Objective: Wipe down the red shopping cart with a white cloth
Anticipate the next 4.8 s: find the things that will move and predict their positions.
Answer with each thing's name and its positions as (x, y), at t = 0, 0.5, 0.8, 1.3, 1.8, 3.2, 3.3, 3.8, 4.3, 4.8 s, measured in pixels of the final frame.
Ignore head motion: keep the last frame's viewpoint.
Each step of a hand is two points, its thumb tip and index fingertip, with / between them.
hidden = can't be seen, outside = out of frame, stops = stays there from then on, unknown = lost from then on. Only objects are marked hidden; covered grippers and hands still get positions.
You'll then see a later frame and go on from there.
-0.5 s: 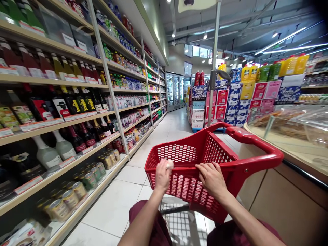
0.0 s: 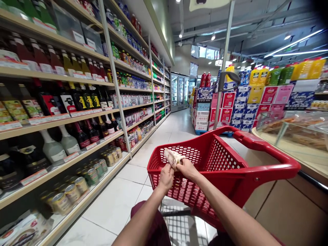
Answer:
red shopping cart: (206, 175) (206, 175) (206, 175) (206, 175) (206, 175) (206, 174) (199, 171) (163, 157) (144, 159) (123, 176)
white floral cloth: (173, 159) (189, 178) (185, 179) (178, 181) (167, 176) (185, 179) (182, 179) (146, 175) (146, 171) (84, 229)
left hand: (174, 166)/(175, 167) (179, 176)/(180, 173) (159, 164)/(163, 161) (175, 175)/(174, 168) (172, 183)/(167, 179) (176, 173)/(178, 177) (173, 173)/(175, 177) (135, 175)/(135, 178) (102, 199)/(104, 202) outside
right hand: (177, 164)/(174, 163) (186, 156)/(184, 155) (201, 169)/(199, 176) (179, 172)/(178, 169) (172, 175)/(170, 165) (185, 174)/(186, 174) (182, 174)/(183, 174) (147, 172)/(145, 171) (145, 168)/(145, 169) (91, 217)/(83, 218)

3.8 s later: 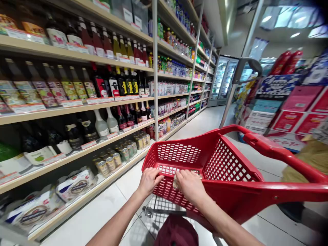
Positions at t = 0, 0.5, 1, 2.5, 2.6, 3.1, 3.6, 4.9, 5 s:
red shopping cart: (213, 179) (182, 170) (154, 186) (81, 214) (85, 212) (60, 227) (65, 197) outside outside
white floral cloth: (176, 182) (177, 177) (111, 219) (88, 225) (94, 219) (109, 213) (93, 212) outside outside
left hand: (164, 176)/(162, 177) (129, 190)/(131, 193) (73, 237)/(81, 231) outside outside (107, 194)/(108, 183) (83, 216)/(84, 204) outside outside
right hand: (178, 178)/(176, 176) (176, 173)/(176, 172) (117, 209)/(112, 205) (102, 210)/(96, 203) (100, 210)/(93, 202) (99, 187)/(95, 173) (105, 185)/(106, 178) (52, 242)/(69, 232) (57, 241)/(76, 229)

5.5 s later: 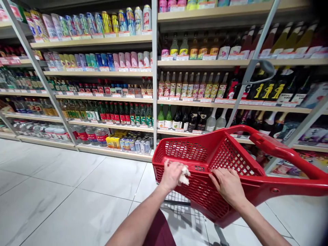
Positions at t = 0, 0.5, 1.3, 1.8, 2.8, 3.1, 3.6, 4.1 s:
red shopping cart: (216, 176) (220, 176) (221, 174) (225, 175) (239, 176) (246, 178) (244, 179) (250, 180)
white floral cloth: (184, 175) (171, 174) (167, 170) (186, 175) (230, 183) (232, 182) outside (310, 235)
left hand: (173, 169)/(177, 166) (177, 168)/(180, 165) (172, 165)/(176, 163) (178, 168)/(180, 159) (187, 167)/(187, 169) (200, 172)/(200, 170) (202, 171)/(203, 171) (204, 169)/(204, 171)
right hand: (212, 174)/(212, 174) (217, 175)/(213, 173) (218, 173)/(212, 167) (197, 171)/(193, 162) (238, 185)/(229, 174) (253, 186)/(244, 176) outside outside/(319, 225)

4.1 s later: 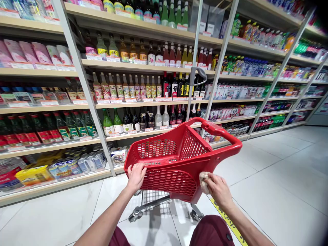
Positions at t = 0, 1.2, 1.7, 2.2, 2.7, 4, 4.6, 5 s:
red shopping cart: (177, 161) (200, 156) (231, 165) (264, 179) (296, 208) outside outside outside
white floral cloth: (204, 182) (202, 171) (201, 172) (212, 171) (266, 191) hidden hidden hidden
left hand: (145, 167)/(147, 168) (168, 166)/(170, 166) (190, 162)/(193, 165) (211, 162)/(215, 167) (228, 177)/(228, 178) (246, 185)/(247, 184) (249, 190)/(246, 186) (259, 202)/(250, 183)
right hand: (211, 175)/(207, 173) (198, 173)/(193, 175) (203, 177)/(198, 177) (215, 178)/(209, 176) (285, 206)/(276, 195) unknown

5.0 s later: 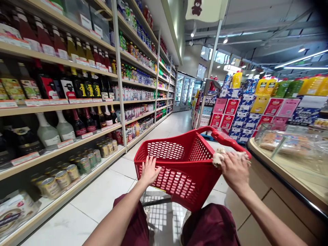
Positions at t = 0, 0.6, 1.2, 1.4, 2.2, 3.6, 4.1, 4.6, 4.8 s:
red shopping cart: (184, 167) (182, 165) (178, 163) (182, 164) hidden (193, 163) (188, 161) (191, 164) (192, 164)
white floral cloth: (221, 158) (216, 155) (211, 153) (214, 156) (217, 156) (162, 157) (153, 155) (181, 161) (161, 159)
left hand: (160, 167)/(155, 159) (162, 167)/(159, 159) (161, 167)/(158, 159) (166, 169)/(162, 160) unknown
right hand: (216, 162)/(216, 156) (220, 156)/(216, 151) (217, 158)/(210, 151) (220, 163)/(212, 154) (216, 162)/(209, 154) (191, 168)/(187, 166) (191, 169)/(184, 163) (201, 169)/(193, 159) (203, 170)/(194, 160)

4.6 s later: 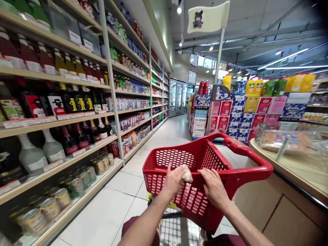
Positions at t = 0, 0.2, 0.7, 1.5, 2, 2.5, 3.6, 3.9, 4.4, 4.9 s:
white floral cloth: (186, 174) (164, 174) (159, 171) (158, 171) (176, 176) (172, 173) (194, 168) (229, 169) (259, 167) (245, 175)
left hand: (175, 175)/(181, 171) (165, 176)/(170, 170) (161, 175)/(166, 170) (158, 176)/(163, 169) (165, 178)/(170, 172) (163, 179)/(168, 171) (169, 187)/(165, 171) stops
right hand: (209, 183)/(198, 171) (211, 184)/(200, 172) (210, 186)/(199, 174) (212, 183)/(204, 176) (213, 185)/(202, 175) (213, 186)/(201, 176) (202, 170)/(196, 165) (227, 179)/(218, 174) (255, 175)/(245, 167) (247, 198)/(236, 188)

